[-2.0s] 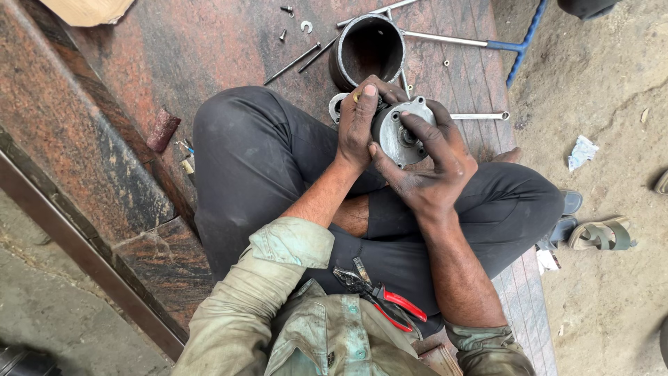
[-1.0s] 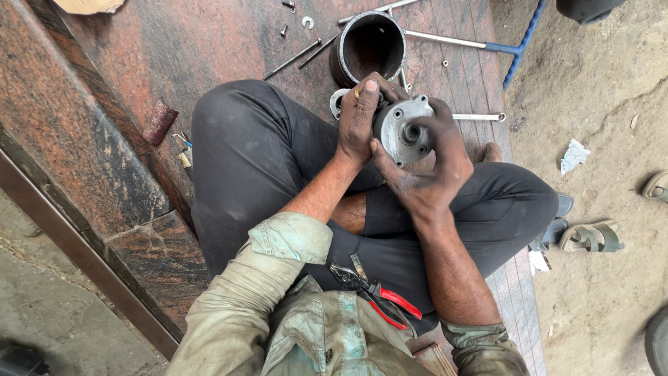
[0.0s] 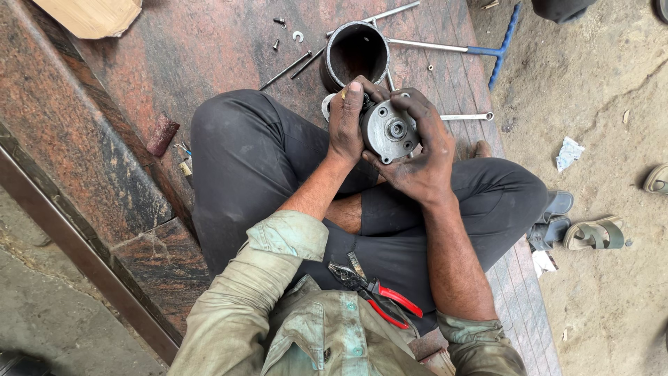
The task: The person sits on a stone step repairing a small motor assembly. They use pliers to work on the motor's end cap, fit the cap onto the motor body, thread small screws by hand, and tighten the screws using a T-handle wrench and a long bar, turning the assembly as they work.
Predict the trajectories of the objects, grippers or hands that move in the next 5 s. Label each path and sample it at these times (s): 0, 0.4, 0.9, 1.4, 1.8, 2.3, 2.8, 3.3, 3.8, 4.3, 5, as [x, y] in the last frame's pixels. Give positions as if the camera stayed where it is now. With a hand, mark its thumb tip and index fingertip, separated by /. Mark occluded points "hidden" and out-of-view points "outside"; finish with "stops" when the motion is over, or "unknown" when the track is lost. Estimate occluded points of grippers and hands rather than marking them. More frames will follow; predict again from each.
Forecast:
round silver motor end cap: [392, 129] [393, 127] [391, 124] [391, 120] [398, 119] [399, 116] [400, 111] [402, 118] [405, 117] [402, 109] [407, 123]
left hand: [353, 85]/[379, 105] [351, 82]/[377, 100] [352, 80]/[376, 98] [355, 78]/[377, 95] [389, 150]/[387, 52] [389, 170]/[412, 70] [387, 155]/[413, 66] [393, 155]/[418, 79] [381, 165]/[435, 77] [401, 144]/[435, 66] [385, 146]/[433, 79]
right hand: [362, 153]/[396, 100] [363, 154]/[403, 100] [358, 152]/[405, 111] [357, 155]/[407, 109] [368, 152]/[421, 92] [369, 155]/[435, 75] [376, 131]/[400, 86] [379, 131]/[396, 96] [376, 138]/[396, 97] [419, 158]/[421, 153] [386, 310]/[385, 281]

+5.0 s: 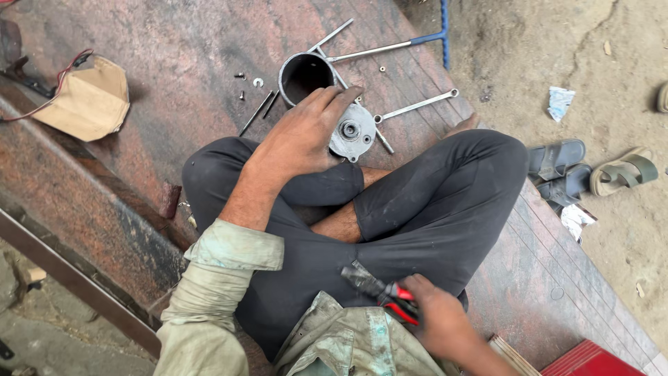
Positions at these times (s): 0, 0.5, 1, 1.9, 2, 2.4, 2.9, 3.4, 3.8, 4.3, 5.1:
round silver motor end cap: [352, 132] [360, 130] [365, 133] [368, 132] [369, 132] [368, 133] [364, 131] [377, 126] [355, 109] [299, 77] [310, 75]
red-handled pliers: [388, 294] [359, 183] [360, 177] [361, 178] [360, 176] [362, 175] [366, 182] [364, 181] [386, 210] [403, 289] [403, 289]
left hand: [342, 158]/[356, 87] [349, 151]/[359, 97] [355, 150]/[369, 93] [356, 151]/[367, 98] [356, 150]/[369, 92] [355, 150]/[366, 97] [356, 152]/[364, 96] [373, 159]/[376, 84] [361, 148]/[349, 75] [313, 88]/[326, 88] [312, 86]/[330, 77]
right hand: [411, 319]/[401, 289] [361, 190]/[352, 173] [359, 209]/[355, 177] [362, 210]/[354, 179] [363, 210]/[353, 180] [365, 210]/[356, 178] [365, 218]/[356, 180] [369, 215]/[358, 175] [404, 253]/[382, 212] [385, 234]/[374, 206] [327, 154]/[340, 107]

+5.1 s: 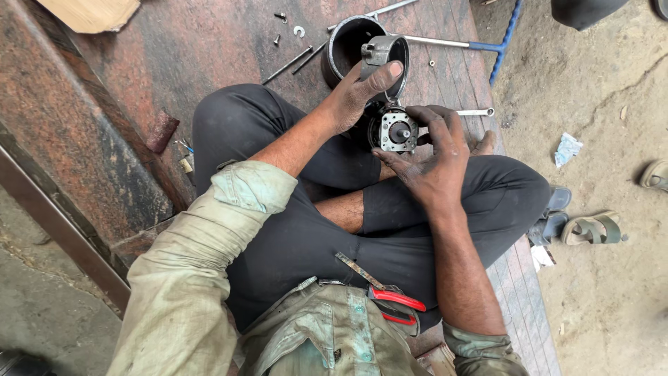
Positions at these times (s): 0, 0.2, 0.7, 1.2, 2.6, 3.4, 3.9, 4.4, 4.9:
round silver motor end cap: [384, 59] [386, 60] [393, 54] [388, 80] [406, 122] [413, 115] stops
dark motor body assembly: [390, 131] [391, 131] [391, 126] [379, 96] [379, 96] [387, 72] [388, 59] [387, 66] [391, 71]
left hand: [390, 75]/[398, 66] [391, 79]/[400, 69] [401, 82]/[395, 31] [390, 112]/[413, 38] [388, 104]/[407, 64] [371, 136]/[407, 80] [376, 139]/[417, 58] [382, 151]/[423, 72] [385, 147]/[421, 78]
right hand: [376, 154]/[411, 109] [374, 154]/[414, 114] [373, 156]/[415, 106] [402, 159]/[446, 98] [396, 158]/[426, 96] [396, 146]/[436, 88] stops

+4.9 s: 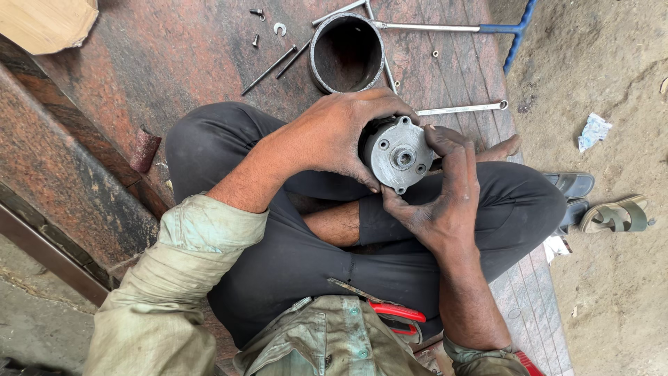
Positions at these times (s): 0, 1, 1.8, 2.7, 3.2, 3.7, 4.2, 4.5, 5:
round silver motor end cap: [401, 156] [405, 149] [398, 156] [394, 159] [394, 157] [393, 155] [396, 153] [394, 150] [392, 145]
dark motor body assembly: [367, 141] [350, 135] [354, 145] [356, 167] [361, 167] [360, 162] [361, 157] [364, 148] [364, 138]
red-handled pliers: [389, 311] [389, 311] [389, 311] [392, 322] [440, 203] [427, 199] [447, 194] [445, 189] [443, 181]
left hand: [373, 194]/[413, 118] [358, 172]/[393, 108] [357, 198]/[396, 105] [367, 208]/[398, 121] [381, 198]/[398, 133] [380, 194]/[394, 129] [378, 191]/[395, 122] [378, 181]/[400, 111] [387, 160]/[398, 92]
right hand: [388, 185]/[430, 133] [361, 192]/[422, 118] [357, 176]/[394, 111] [396, 347]/[405, 324] [433, 246]/[467, 231] [425, 237]/[453, 215] [434, 231]/[472, 210] [433, 213]/[469, 196] [429, 199]/[463, 183]

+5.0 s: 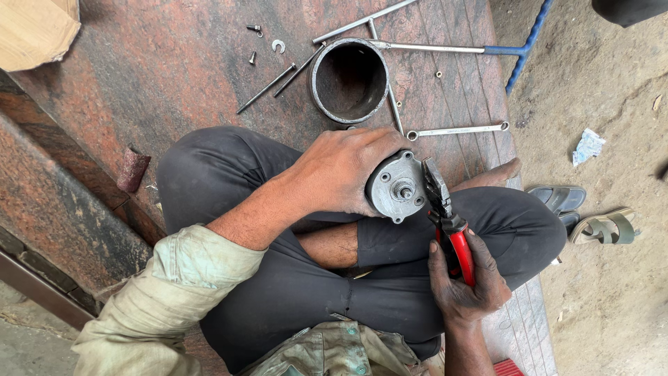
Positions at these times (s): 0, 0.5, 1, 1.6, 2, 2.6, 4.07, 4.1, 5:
dark motor body assembly: [371, 185] hidden hidden [355, 180] stops
red-handled pliers: [450, 225] [445, 226] [409, 299] [396, 337] stops
left hand: [395, 213]/[410, 145] [396, 216]/[415, 149] [403, 226]/[423, 157] [366, 213]/[394, 142] [251, 41]/[241, 15] [254, 13]/[251, 9] [245, 16]/[239, 5] [241, 7]/[239, 1] [258, 44]/[261, 39]
right hand: [435, 244]/[471, 232] [436, 247]/[473, 233] [422, 334]/[434, 304] [483, 242]/[484, 233] [420, 102]/[426, 98] [438, 122]/[442, 116] [439, 111]/[436, 96] [437, 111]/[434, 97] [440, 108]/[431, 97]

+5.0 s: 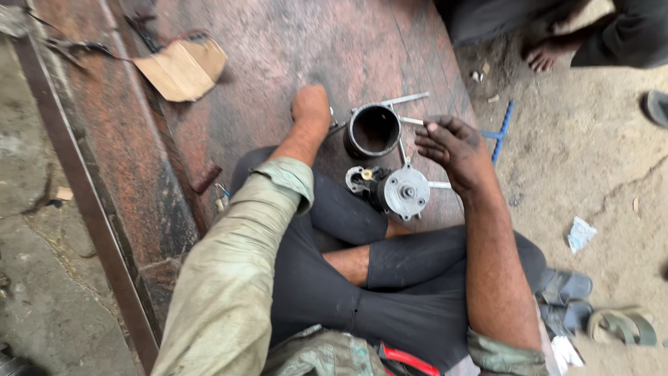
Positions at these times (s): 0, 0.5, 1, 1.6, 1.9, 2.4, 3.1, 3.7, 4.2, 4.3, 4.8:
dark motor body assembly: [373, 183] [373, 183] [373, 183] [373, 183] [373, 183] [373, 183] [373, 183] [382, 183] [385, 173] stops
small dark screw: hidden hidden hidden [414, 131] [416, 140] [420, 139] [422, 156] [398, 174] [393, 175] stops
left hand: [318, 98]/[320, 97] [394, 105]/[395, 93] [413, 121]/[415, 116] [412, 122]/[412, 117] [412, 129]/[412, 127] [414, 136]/[414, 125] [417, 139]/[417, 123] [371, 200]/[417, 153] [363, 201]/[410, 161] stops
right hand: [433, 126]/[428, 123] [418, 128]/[416, 122] [416, 134]/[420, 124] [420, 132]/[419, 127] [425, 141]/[423, 134] [424, 141]/[426, 131] [422, 152]/[425, 143] [400, 171]/[400, 160] [393, 174]/[393, 163] [393, 174]/[391, 163] [389, 172]/[388, 159]

